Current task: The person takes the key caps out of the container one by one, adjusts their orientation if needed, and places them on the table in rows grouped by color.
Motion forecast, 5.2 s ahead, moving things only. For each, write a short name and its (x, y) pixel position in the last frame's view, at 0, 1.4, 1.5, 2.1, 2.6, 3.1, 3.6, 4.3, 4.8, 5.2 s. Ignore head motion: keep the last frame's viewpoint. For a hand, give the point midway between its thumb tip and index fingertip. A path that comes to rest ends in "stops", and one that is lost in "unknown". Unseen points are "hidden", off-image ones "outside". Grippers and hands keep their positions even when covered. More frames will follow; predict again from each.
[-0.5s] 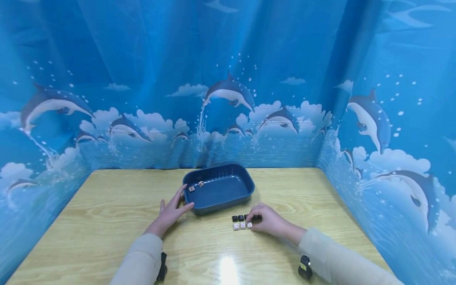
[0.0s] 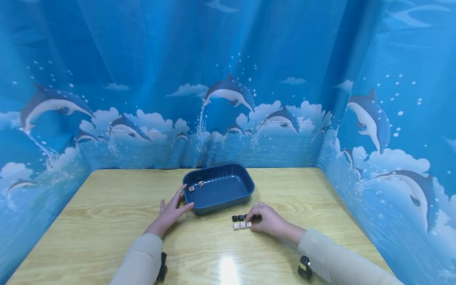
white key cap: (192, 188) (192, 188) (192, 188) (192, 188) (192, 190) (196, 194) (205, 192) (219, 187) (233, 193) (242, 201)
right hand: (247, 226) (205, 188) (203, 188) (192, 190) (190, 194) (194, 197) (202, 194) (216, 189) (227, 196) (237, 206)

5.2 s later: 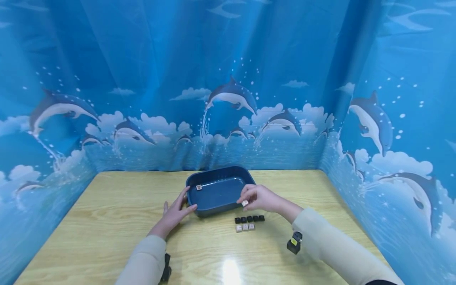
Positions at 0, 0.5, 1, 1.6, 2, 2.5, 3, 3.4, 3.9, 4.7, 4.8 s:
white key cap: (244, 203) (254, 213) (259, 219) (258, 225) stops
right hand: (240, 207) (250, 214) (257, 221) (255, 227) (256, 229) (255, 228) (249, 215) (236, 205) (218, 195) (200, 191) (199, 191)

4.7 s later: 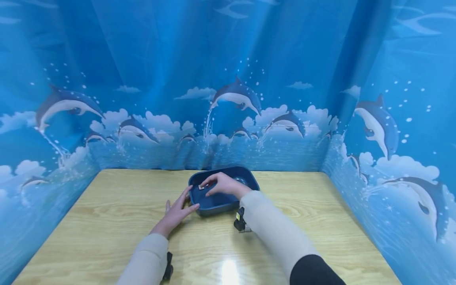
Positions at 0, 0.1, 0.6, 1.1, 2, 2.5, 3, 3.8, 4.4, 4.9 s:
white key cap: (201, 187) (201, 187) (201, 187) (203, 190) (210, 195) (221, 190) (233, 191) (255, 205) (265, 216) (269, 223)
right hand: (203, 190) (202, 191) (200, 191) (199, 194) (208, 199) (219, 194) (232, 193) (254, 206) (266, 217) (268, 223)

